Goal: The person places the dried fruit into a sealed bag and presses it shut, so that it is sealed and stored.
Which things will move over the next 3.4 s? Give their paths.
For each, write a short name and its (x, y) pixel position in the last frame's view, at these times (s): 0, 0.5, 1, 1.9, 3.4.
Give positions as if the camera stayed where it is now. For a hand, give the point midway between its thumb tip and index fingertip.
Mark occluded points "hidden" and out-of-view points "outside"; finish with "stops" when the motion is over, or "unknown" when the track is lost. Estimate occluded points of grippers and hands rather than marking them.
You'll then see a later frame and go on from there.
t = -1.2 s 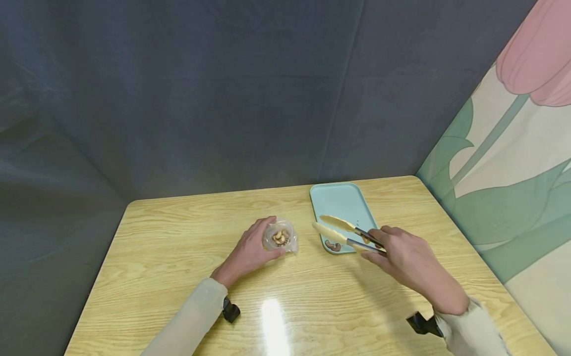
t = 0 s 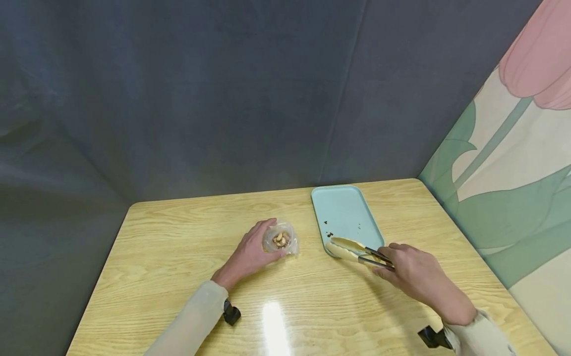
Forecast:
yellow-tipped metal tongs: (368, 255) (367, 254) (363, 249) (366, 246) (355, 228)
right hand: (382, 268) (382, 267) (381, 263) (385, 261) (371, 239)

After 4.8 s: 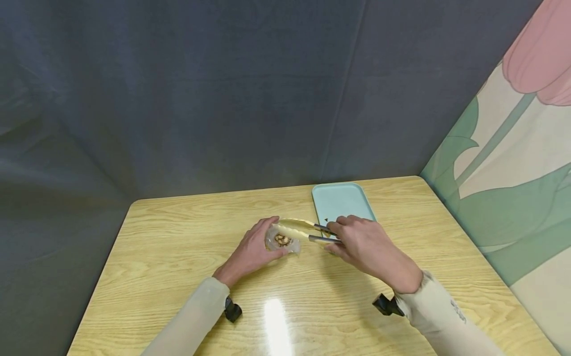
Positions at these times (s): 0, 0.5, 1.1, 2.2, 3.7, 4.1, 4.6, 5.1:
yellow-tipped metal tongs: (319, 233) (326, 230) (345, 229) (373, 242) (373, 249) (374, 248) (375, 244) (374, 235)
right hand: (335, 243) (342, 241) (362, 241) (387, 253) (389, 259) (389, 263) (393, 260) (389, 247)

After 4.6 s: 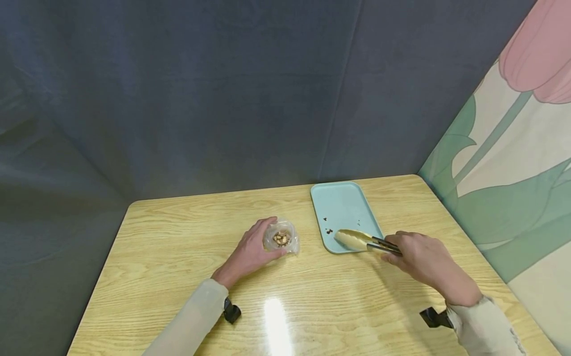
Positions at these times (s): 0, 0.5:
right hand: (391, 259) (388, 246)

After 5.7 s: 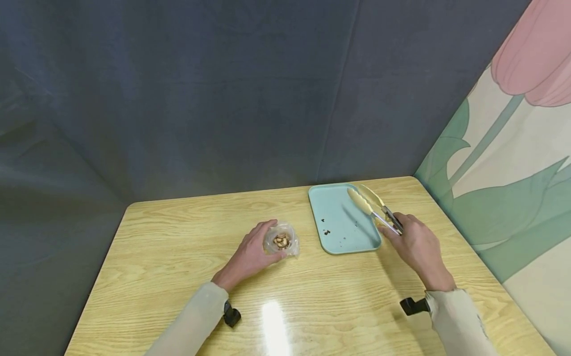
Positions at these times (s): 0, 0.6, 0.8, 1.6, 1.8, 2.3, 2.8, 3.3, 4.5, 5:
yellow-tipped metal tongs: (382, 214) (393, 216) (395, 217) (394, 218) (395, 218) (395, 219) stops
clear zip bag of nuts: (281, 240) (281, 241) (282, 240) (281, 240) (281, 240) (282, 240) (281, 239) (282, 240) (287, 252) (289, 253)
left hand: (288, 236) (288, 236) (289, 236) (288, 236) (288, 236) (288, 236) (288, 236) (289, 236) (285, 239) (280, 246)
right hand: (392, 223) (402, 225) (405, 225) (402, 230) (402, 230) (402, 233) (360, 216) (323, 232) (307, 252) (308, 250)

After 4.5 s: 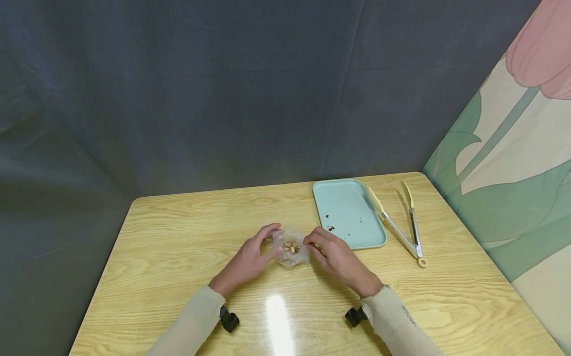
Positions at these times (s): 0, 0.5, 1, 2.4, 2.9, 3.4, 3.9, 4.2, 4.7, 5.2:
clear zip bag of nuts: (291, 248) (292, 250) (294, 250) (287, 235) (283, 227) (283, 228) (283, 233) (280, 231) (289, 240) (299, 230)
left hand: (288, 236) (284, 242) (286, 242) (277, 219) (266, 206) (262, 199) (272, 209) (272, 210) (272, 215) (287, 231)
right hand: (311, 248) (311, 247) (312, 247) (306, 256) (312, 257) (315, 257) (307, 233) (308, 236) (314, 229) (325, 219)

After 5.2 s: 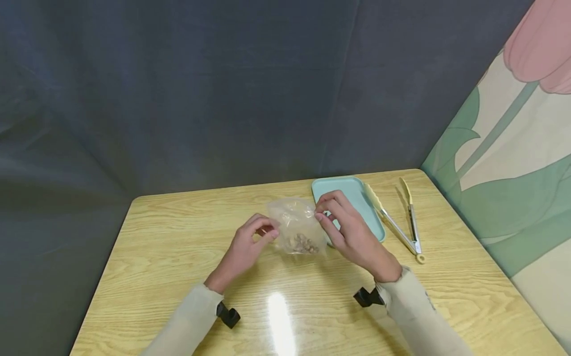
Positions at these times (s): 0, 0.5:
left hand: (286, 229) (288, 245)

